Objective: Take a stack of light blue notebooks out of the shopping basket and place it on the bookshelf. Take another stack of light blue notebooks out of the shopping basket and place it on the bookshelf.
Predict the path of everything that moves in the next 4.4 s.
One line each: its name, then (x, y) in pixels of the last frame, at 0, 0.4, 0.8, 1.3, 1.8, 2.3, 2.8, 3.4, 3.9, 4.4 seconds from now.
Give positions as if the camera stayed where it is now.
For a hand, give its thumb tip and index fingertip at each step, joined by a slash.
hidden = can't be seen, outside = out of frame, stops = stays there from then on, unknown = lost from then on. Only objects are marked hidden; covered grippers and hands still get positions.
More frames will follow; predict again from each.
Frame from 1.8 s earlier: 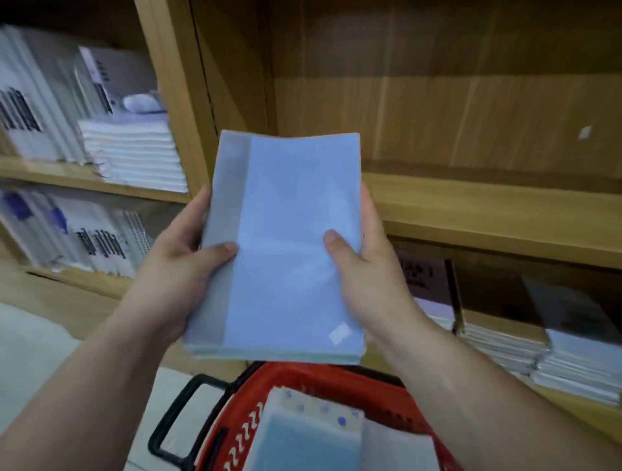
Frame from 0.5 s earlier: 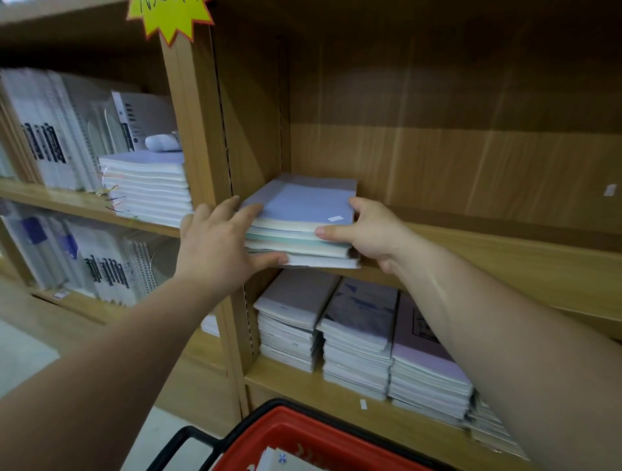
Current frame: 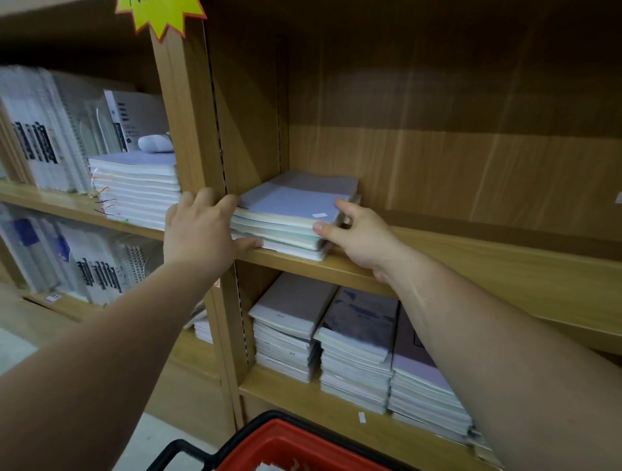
light blue notebook stack with beach umbrella cover: (269, 467) (269, 467) (269, 467) (269, 467) outside outside outside outside hidden (461, 225)
left hand: (261, 238)/(234, 200) (301, 249)/(300, 198) (303, 242)/(292, 200) (255, 442)/(245, 386) outside outside outside outside/(214, 418) (212, 364)/(194, 269) (348, 225)/(347, 204)
right hand: (313, 222)/(334, 196) (314, 220)/(334, 200) (314, 221)/(335, 199) (315, 428)/(321, 383) outside outside outside outside/(322, 430) (352, 351)/(378, 296) (463, 209)/(460, 186)

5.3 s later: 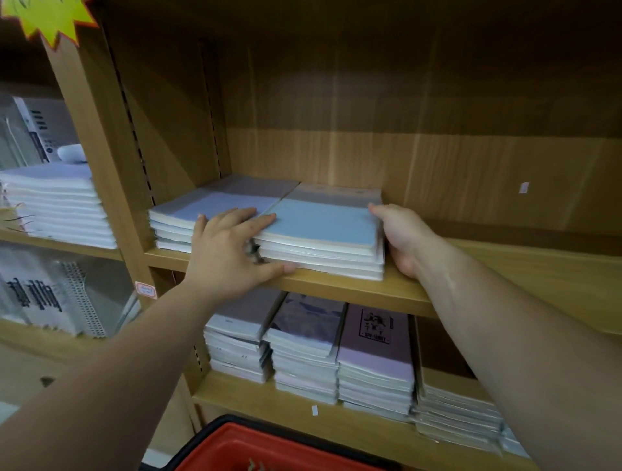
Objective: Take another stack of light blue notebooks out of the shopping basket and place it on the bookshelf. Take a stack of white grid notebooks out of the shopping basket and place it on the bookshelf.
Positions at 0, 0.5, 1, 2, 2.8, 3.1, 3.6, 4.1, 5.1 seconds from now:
left hand: (291, 256)/(273, 217) (281, 252)/(272, 217) (303, 267)/(279, 220) outside outside outside outside outside outside
right hand: (365, 207)/(360, 211) (368, 221)/(364, 212) (376, 216)/(368, 216) outside outside outside outside outside outside

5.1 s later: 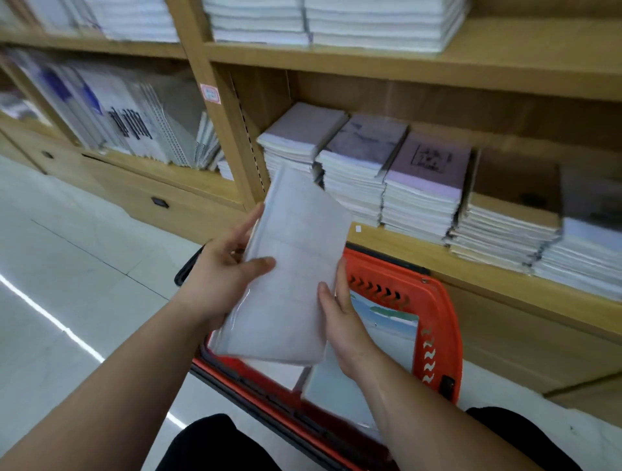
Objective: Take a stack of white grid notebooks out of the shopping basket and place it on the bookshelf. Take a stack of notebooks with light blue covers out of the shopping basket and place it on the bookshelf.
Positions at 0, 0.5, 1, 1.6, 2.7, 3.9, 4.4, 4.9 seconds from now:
white grid notebook stack: (287, 269) (417, 81) outside outside outside hidden hidden hidden
pale blue notebook stack with seaside cover: (377, 354) (377, 354) (377, 354) hidden hidden (366, 353) (367, 354) (366, 336)
left hand: (272, 259)/(264, 204) (338, 65)/outside outside (535, 42)/outside (554, 15)/outside (344, 353)/(335, 323) (345, 342)/(333, 308) (348, 322)/(353, 281)
right hand: (321, 282)/(342, 254) (510, 110)/(611, 4) outside outside outside (379, 349)/(406, 338) (392, 362)/(422, 346) (397, 328)/(420, 329)

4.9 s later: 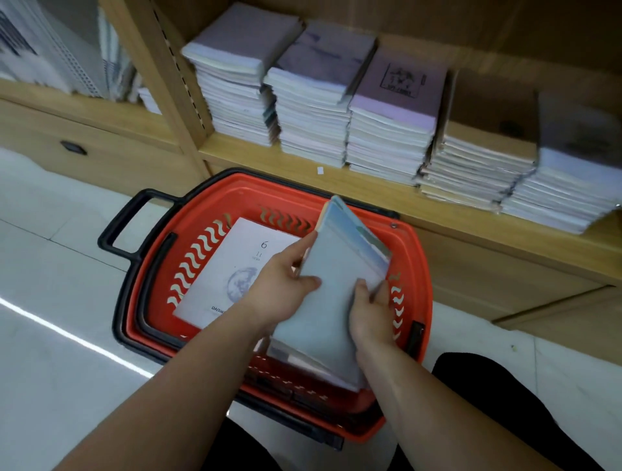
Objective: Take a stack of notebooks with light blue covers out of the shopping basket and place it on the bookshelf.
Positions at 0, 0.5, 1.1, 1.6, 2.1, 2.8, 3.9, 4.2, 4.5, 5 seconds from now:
pale blue notebook stack with seaside cover: (330, 291) (237, 274) (240, 276) (244, 274) (256, 271) hidden hidden hidden hidden hidden
left hand: (311, 279)/(315, 233) (213, 259)/(217, 222) (221, 267)/(213, 233) (221, 260)/(216, 227) (241, 261)/(238, 218) unknown
right hand: (364, 280)/(386, 278) (270, 284)/(290, 253) (271, 285)/(294, 252) (285, 285)/(306, 259) (290, 275)/(304, 255) (532, 60)/outside outside outside outside outside

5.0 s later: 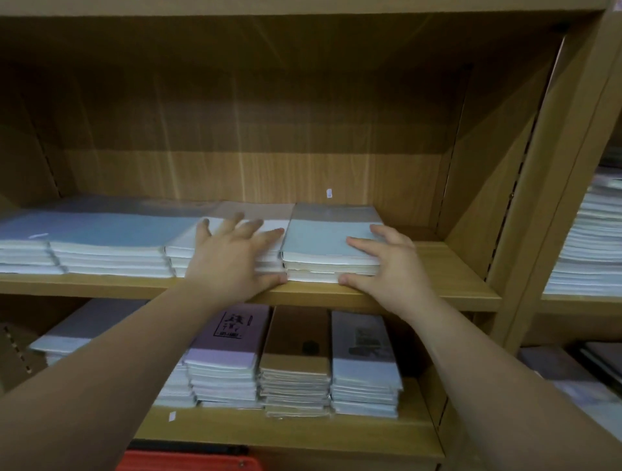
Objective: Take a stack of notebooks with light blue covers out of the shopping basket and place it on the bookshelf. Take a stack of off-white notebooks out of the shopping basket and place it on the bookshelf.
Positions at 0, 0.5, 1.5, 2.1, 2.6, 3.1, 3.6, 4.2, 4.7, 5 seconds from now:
left hand: (291, 271)/(282, 220) (283, 270)/(277, 225) outside outside outside outside outside outside outside outside
right hand: (337, 277)/(348, 236) (330, 263)/(353, 237) outside outside outside outside outside outside outside outside

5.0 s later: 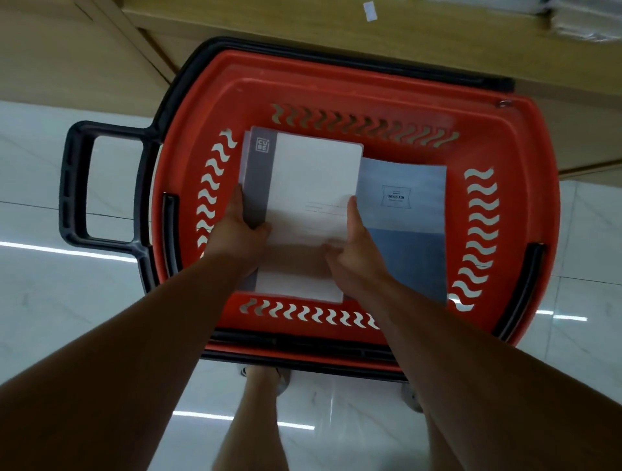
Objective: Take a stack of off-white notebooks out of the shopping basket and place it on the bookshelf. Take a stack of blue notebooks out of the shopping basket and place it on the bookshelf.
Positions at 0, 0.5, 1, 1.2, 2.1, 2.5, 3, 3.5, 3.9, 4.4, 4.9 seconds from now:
off-white notebook stack with gray spine: (298, 216) (305, 213) (355, 234) hidden hidden hidden hidden hidden hidden hidden hidden
left hand: (268, 222)/(238, 179) (279, 222)/(253, 160) unknown
right hand: (321, 243)/(353, 195) (331, 223)/(361, 190) (519, 179)/(485, 128) unknown

